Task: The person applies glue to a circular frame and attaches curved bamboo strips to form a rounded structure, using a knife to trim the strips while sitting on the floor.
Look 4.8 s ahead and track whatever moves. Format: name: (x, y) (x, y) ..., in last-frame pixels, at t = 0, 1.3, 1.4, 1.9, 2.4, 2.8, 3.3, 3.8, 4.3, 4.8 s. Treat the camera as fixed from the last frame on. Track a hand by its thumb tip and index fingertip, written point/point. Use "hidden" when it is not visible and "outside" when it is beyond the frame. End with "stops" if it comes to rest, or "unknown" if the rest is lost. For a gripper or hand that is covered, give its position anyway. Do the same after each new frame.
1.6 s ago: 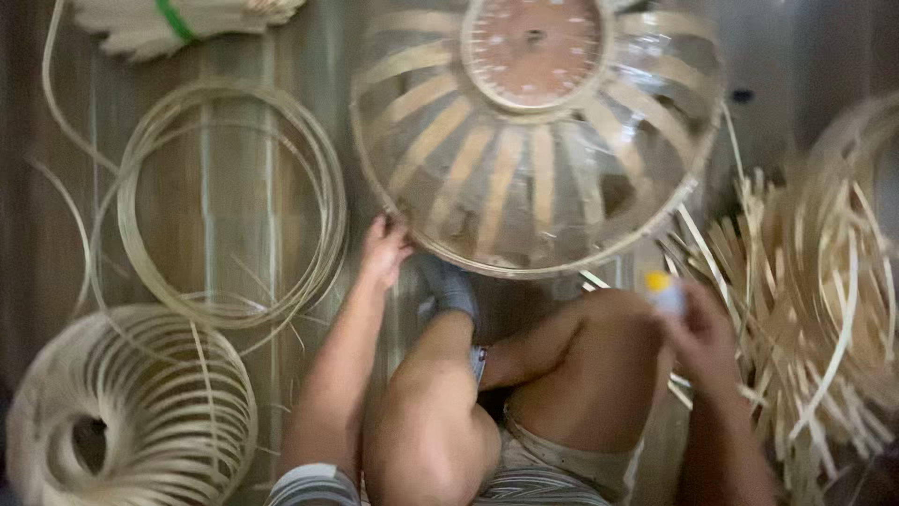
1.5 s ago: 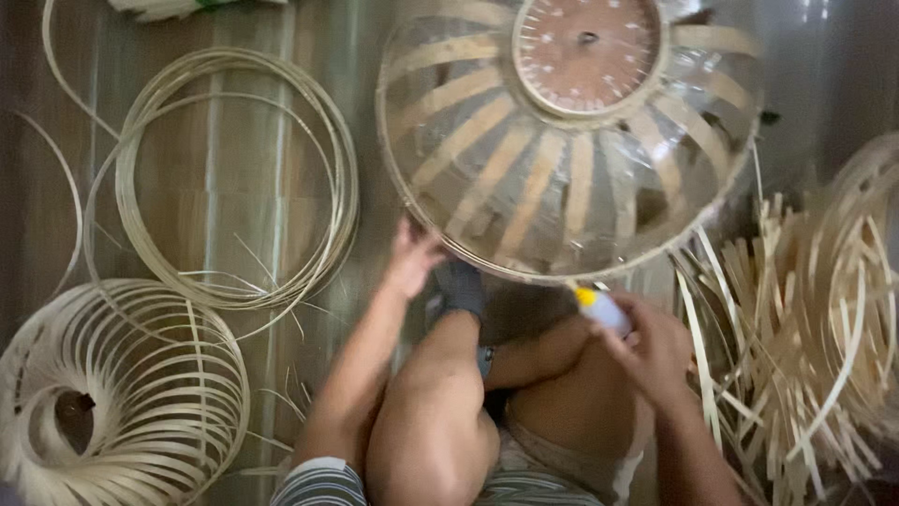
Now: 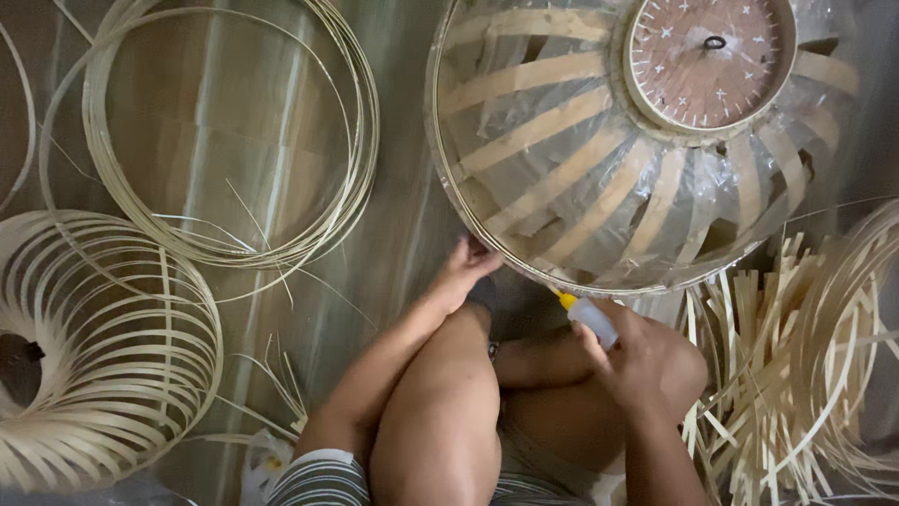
dome-shaped bamboo frame with plastic cover: (653, 105) (643, 103) (655, 101) (680, 97) (672, 104) (672, 104) (672, 104) (668, 108) (666, 110) (674, 106)
glue bottle with yellow cap: (590, 320) (612, 279) (659, 287) (722, 276) (575, 301) (555, 271) (556, 269) (550, 268) (552, 267) (573, 274)
left hand: (496, 255)/(488, 233) (523, 257)/(512, 234) (519, 254)/(514, 229) (516, 244)/(516, 217) (499, 269)/(508, 255) (497, 270)/(506, 258) (484, 220)/(486, 208) (497, 196)/(496, 185) stops
right hand: (578, 324)/(596, 297) (610, 283)/(627, 260) (651, 293)/(664, 272) (720, 282)/(726, 275) (571, 312)/(588, 288) (546, 276)/(564, 253) (546, 271)/(567, 251) (542, 270)/(561, 249) (543, 267)/(563, 247) (570, 280)/(590, 255)

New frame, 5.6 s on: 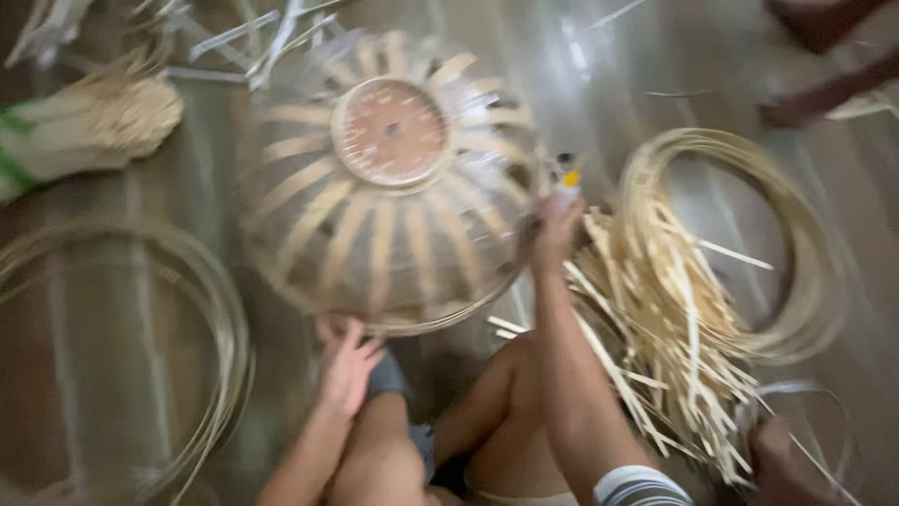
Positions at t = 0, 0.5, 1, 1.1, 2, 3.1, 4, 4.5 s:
dome-shaped bamboo frame with plastic cover: (393, 180) (389, 190) (359, 168) (349, 163) (364, 157) (362, 156) (370, 158) (411, 171)
glue bottle with yellow cap: (566, 191) (462, 304) (574, 267) (564, 273) (534, 270) (528, 271) (524, 141) (490, 277)
left hand: (343, 326)/(322, 319) (237, 300)/(233, 298) (270, 313)/(272, 302) (241, 298)/(254, 289) (250, 297)/(247, 286) (250, 297)/(252, 288) (264, 295)/(236, 296) (183, 250)/(126, 253)
right hand: (552, 197)/(567, 185) (452, 315)/(453, 296) (560, 279)/(566, 258) (550, 282)/(555, 261) (519, 276)/(530, 258) (515, 279)/(527, 262) (513, 151)/(509, 144) (488, 295)/(478, 280)

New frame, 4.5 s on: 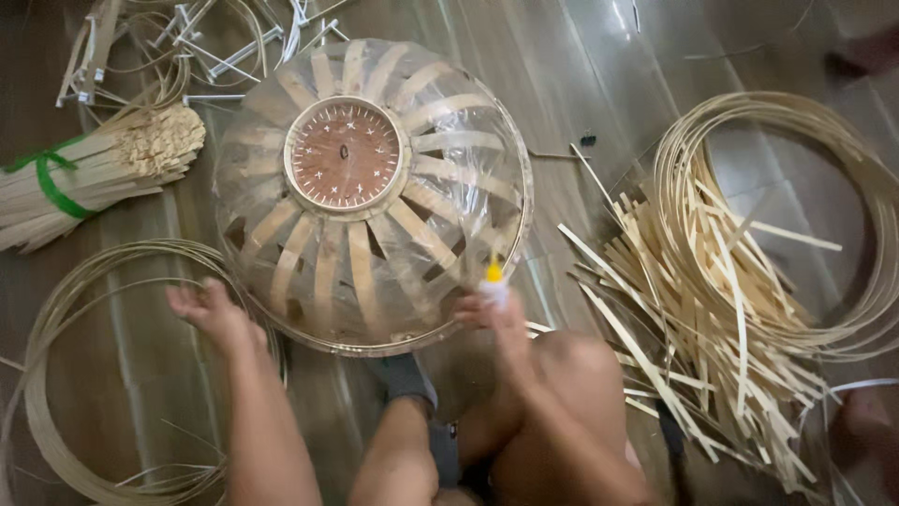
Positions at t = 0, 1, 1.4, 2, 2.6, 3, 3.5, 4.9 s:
glue bottle with yellow cap: (492, 287) (560, 259) (556, 259) (562, 249) (571, 224) (569, 211) (566, 200) (566, 200)
left hand: (209, 279)/(170, 284) (428, 272)/(397, 224) (426, 271)/(394, 223) (426, 272)/(395, 224) (426, 268)/(396, 222) (425, 265)/(395, 220) (419, 275)/(383, 229) (424, 259)/(399, 211)
right hand: (496, 304)/(488, 288) (547, 260)/(565, 251) (545, 258)/(562, 249) (553, 248)/(566, 241) (561, 231)/(571, 220) (564, 215)/(577, 201) (583, 285)/(584, 271) (602, 377)/(601, 366)

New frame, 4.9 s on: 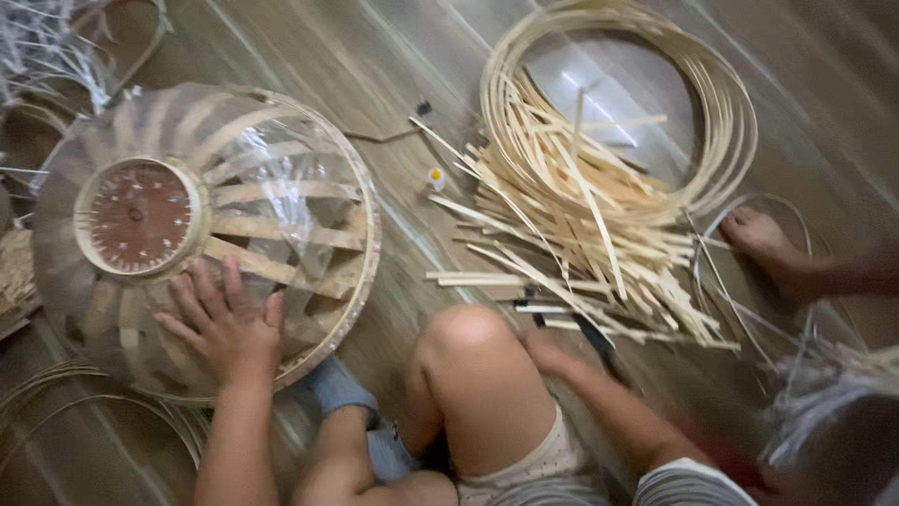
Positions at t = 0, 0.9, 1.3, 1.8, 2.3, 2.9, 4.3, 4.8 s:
dome-shaped bamboo frame with plastic cover: (205, 242) (220, 230) (235, 227) (268, 231) (245, 225) (248, 220) (257, 219) (266, 221)
left hand: (279, 295)/(225, 260) (279, 285)/(204, 255) (270, 304)/(205, 271) (137, 334)/(83, 332) (275, 359)/(237, 321) outside/(103, 433) outside/(238, 502) outside
right hand: (514, 332)/(514, 322) (509, 255)/(513, 248) (497, 241)/(505, 235) (369, 322)/(373, 273) (306, 207)/(316, 165) (223, 335)/(189, 301) (274, 311)/(260, 276) unknown

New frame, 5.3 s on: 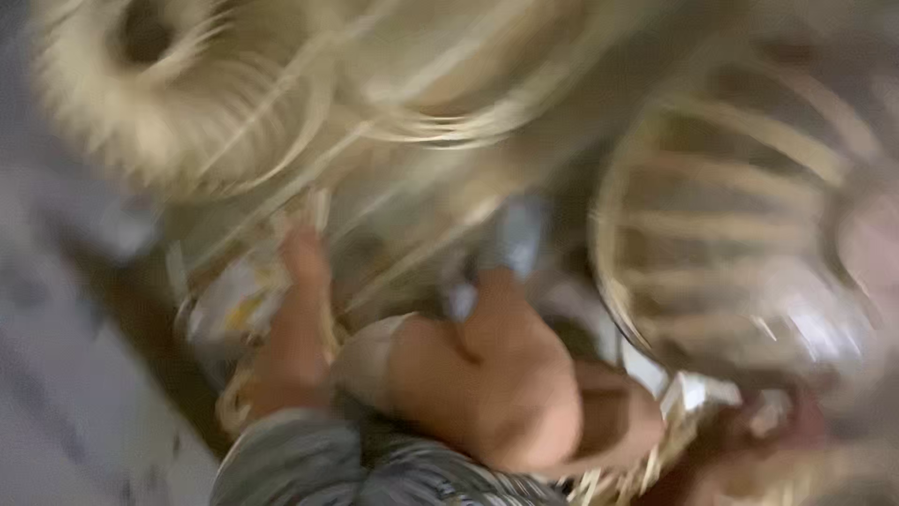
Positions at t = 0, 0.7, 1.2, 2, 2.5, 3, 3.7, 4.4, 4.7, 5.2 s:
dome-shaped bamboo frame with plastic cover: (766, 225) (837, 163) (792, 162) (785, 177) (878, 258) (878, 258) (878, 258) (876, 257) (896, 222) outside
thin flat bamboo strip: hidden hidden hidden (788, 449) outside (887, 329) (808, 388) outside outside outside
thin flat bamboo strip: hidden hidden hidden hidden hidden (825, 366) (851, 376) (877, 386) outside (829, 352)
left hand: (322, 231)/(309, 213) (575, 192)/(568, 168) (590, 177)/(579, 186) (564, 164)/(552, 162) (613, 168)/(623, 134) (846, 411)/(854, 390) (832, 341)/(841, 326) (818, 328)/(886, 297) (825, 263)/(889, 239) (879, 336)/outside
right hand: (787, 385)/(816, 384) (757, 458)/(763, 457) (852, 396)/(870, 385) (746, 498)/(753, 494) outside (763, 449)/(768, 438) (797, 440)/(791, 426) (884, 418)/outside (880, 382)/outside (867, 390)/outside

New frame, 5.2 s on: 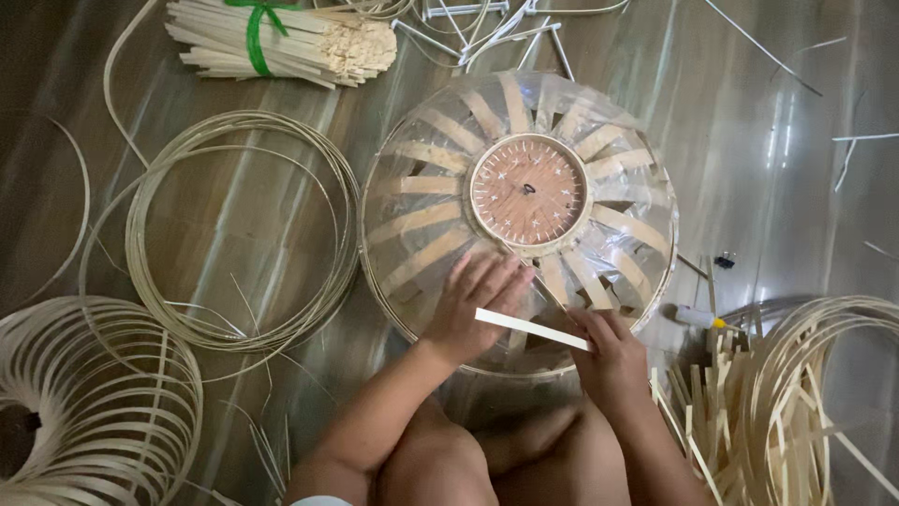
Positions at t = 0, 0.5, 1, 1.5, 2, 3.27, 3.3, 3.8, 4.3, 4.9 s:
glue bottle with yellow cap: (698, 318) (698, 318) (698, 318) (698, 318) (698, 318) (698, 318) (698, 318) (704, 316) (722, 353) (891, 412)
thin flat bamboo strip: (565, 309) (560, 309) (585, 341) (597, 352) (596, 353) (606, 348) (612, 353) (607, 362) (590, 367) hidden
thin flat bamboo strip: (532, 330) (523, 328) (568, 291) (587, 271) (569, 279) (642, 310) (645, 313) (633, 316) (634, 328) hidden
left hand: (522, 307)/(526, 271) (520, 307)/(525, 263) (529, 314)/(524, 261) (532, 316)/(524, 264) (529, 314)/(523, 264) (525, 307)/(522, 259) (525, 308)/(521, 259) (519, 315)/(509, 264) (511, 312)/(511, 266) (521, 303)/(530, 260)
right hand: (575, 336)/(574, 311) (569, 326)/(568, 307) (581, 341)/(590, 299) (614, 326)/(621, 283) (608, 307)/(600, 287) (719, 353)/(723, 351) (712, 351)/(718, 348) (676, 299)/(710, 295) (690, 351)/(735, 342) (840, 423)/(885, 405)

